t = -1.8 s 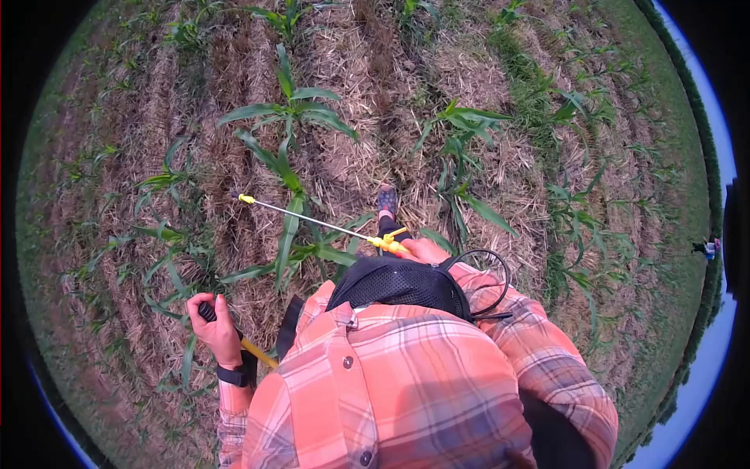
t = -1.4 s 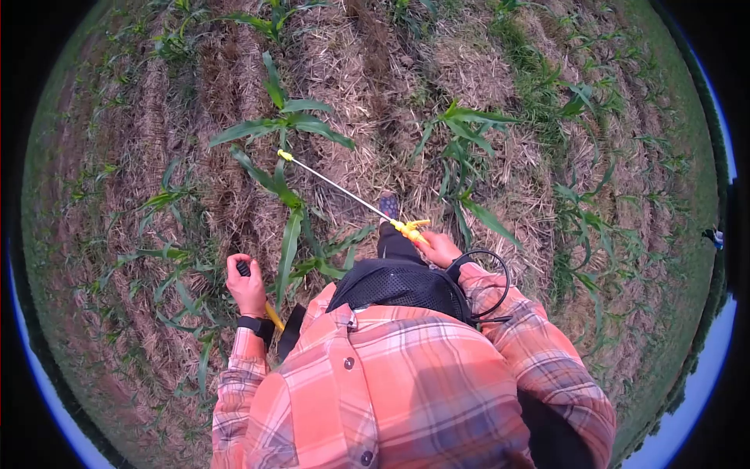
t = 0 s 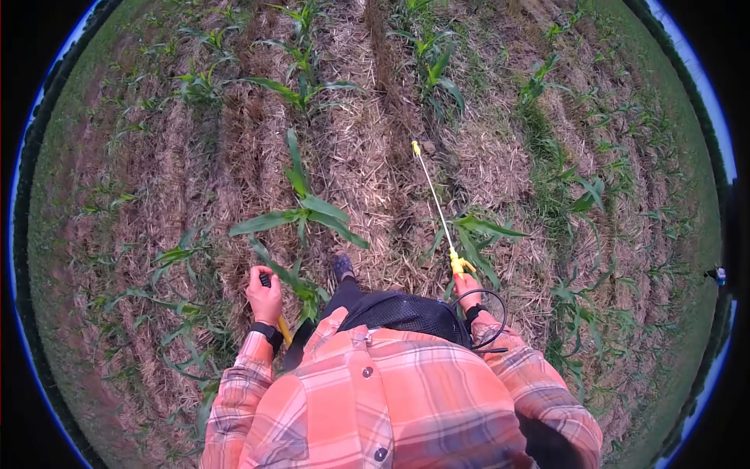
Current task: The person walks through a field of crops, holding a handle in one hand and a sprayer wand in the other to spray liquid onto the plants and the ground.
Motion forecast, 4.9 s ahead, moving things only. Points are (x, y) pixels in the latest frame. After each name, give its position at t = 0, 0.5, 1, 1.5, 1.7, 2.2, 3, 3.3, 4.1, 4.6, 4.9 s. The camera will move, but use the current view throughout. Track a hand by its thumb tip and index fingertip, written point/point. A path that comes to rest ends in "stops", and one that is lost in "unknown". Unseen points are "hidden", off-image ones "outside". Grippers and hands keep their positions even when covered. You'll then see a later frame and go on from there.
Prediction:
yellow and metal sprayer wand: (441, 215) (320, 216) (350, 174) (434, 129) (469, 116) (442, 89) (344, 71) (380, 48) (454, 26) (376, 9) (338, 11)
yellow pump handle with black grip: (277, 311) (239, 267) (233, 215) (260, 165) (266, 154) (255, 113) (249, 76) (270, 42) (287, 18) (260, 12) (257, 10)
left hand: (273, 275)/(268, 273) (237, 237)/(232, 235) (234, 186)/(229, 183) (264, 136)/(260, 132) (269, 126)/(266, 123) (261, 91)/(257, 89) (252, 60)/(248, 58) (272, 30)/(269, 28) (289, 10)/(286, 8) (262, 5)/(259, 4) (261, 4)/(258, 3)
right hand: (456, 274)/(455, 280) (386, 248)/(392, 249) (402, 218)/(407, 219) (451, 189)/(452, 195) (472, 170)/(470, 178) (446, 135)/(446, 143) (389, 93)/(394, 98) (413, 77)/(417, 82) (452, 48)/(451, 55) (389, 29)/(391, 35) (369, 21)/(373, 26)

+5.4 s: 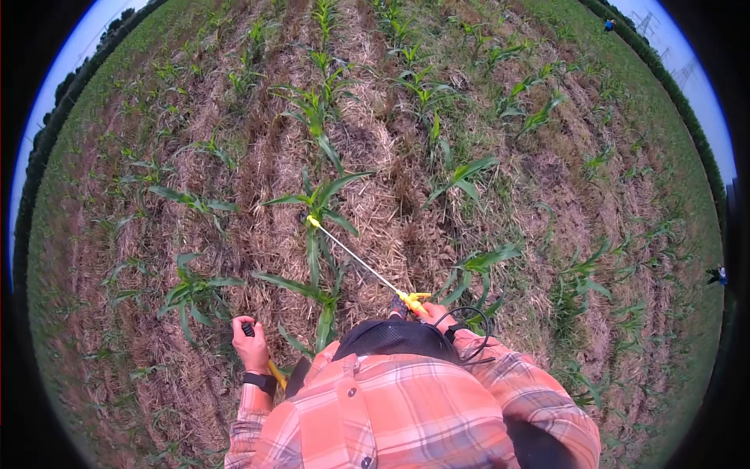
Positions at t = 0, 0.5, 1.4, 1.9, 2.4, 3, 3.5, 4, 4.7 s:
yellow and metal sprayer wand: (366, 266) (444, 209) (417, 153) (342, 156) (372, 126) (447, 91) (444, 76) (365, 63) (354, 54)
yellow pump handle with black grip: (265, 355) (298, 289) (275, 205) (265, 188) (280, 139) (314, 98) (306, 81) (290, 72) (298, 43)
left hand: (257, 324)/(252, 323) (298, 257)/(291, 253) (278, 180)/(274, 178) (269, 166)/(265, 165) (281, 122)/(278, 119) (316, 85)/(312, 83) (309, 71)/(306, 70) (293, 64)/(290, 63) (298, 38)/(296, 37)
right hand: (416, 310)/(419, 309) (462, 266)/(462, 271) (434, 202)/(435, 211) (391, 187)/(396, 190) (410, 155)/(414, 161) (455, 125)/(455, 132) (446, 103)/(445, 109) (386, 80)/(389, 86) (384, 64)/(387, 69)

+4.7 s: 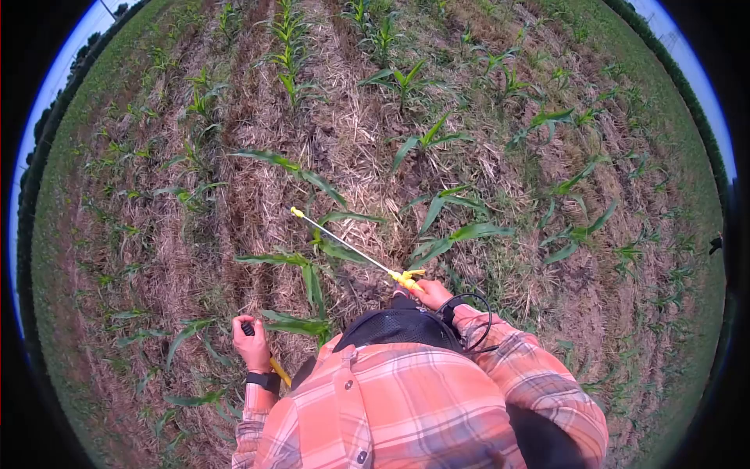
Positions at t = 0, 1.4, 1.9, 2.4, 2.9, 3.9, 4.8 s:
yellow and metal sprayer wand: (355, 250) (426, 122) (328, 127) (319, 122) (388, 72) (356, 53) (303, 53)
yellow pump handle with black grip: (266, 354) (273, 176) (241, 151) (233, 131) (272, 91) (272, 81) (255, 57)
left hand: (256, 321)/(251, 322) (275, 150)/(271, 149) (244, 132)/(240, 131) (234, 114)/(230, 114) (274, 78)/(272, 77) (273, 70)/(270, 69) (255, 51)/(253, 51)
right hand: (412, 290)/(415, 289) (445, 170)/(446, 179) (377, 147)/(383, 151) (370, 131)/(376, 135) (411, 103)/(413, 108) (379, 72)/(382, 78) (341, 53)/(344, 57)

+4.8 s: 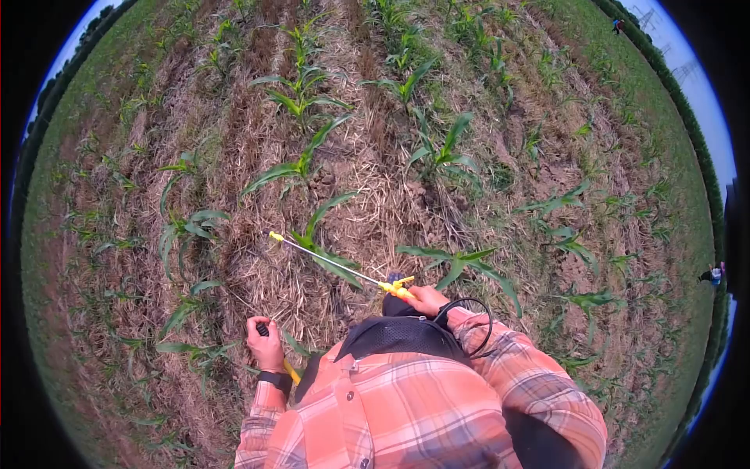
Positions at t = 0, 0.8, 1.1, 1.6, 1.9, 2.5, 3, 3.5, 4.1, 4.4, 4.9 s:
yellow and metal sprayer wand: (342, 266) (465, 167) (469, 152) (371, 135) (330, 137) (337, 113) (398, 81) (426, 67) (334, 57) (316, 57) (346, 39)
yellow pump handle with black grip: (278, 354) (273, 272) (289, 222) (269, 167) (261, 155) (258, 123) (281, 73) (297, 60) (273, 51) (248, 34) (285, 27)
left hand: (269, 321)/(265, 322) (267, 229)/(260, 231) (289, 189)/(285, 188) (275, 143)/(270, 142) (268, 133)/(264, 132) (259, 105)/(256, 103) (282, 60)/(278, 58) (300, 50)/(297, 49) (277, 43)/(275, 43) (248, 30)/(245, 30) (286, 21)/(284, 20)
right hand: (407, 299)/(409, 297) (477, 224)/(475, 232) (475, 204)/(474, 214) (409, 179)/(413, 185) (384, 164)/(388, 169) (385, 134)/(389, 139) (424, 112)/(428, 119) (435, 96)/(435, 101) (372, 68)/(376, 73) (362, 57)/(366, 62) (378, 50)/(382, 55)

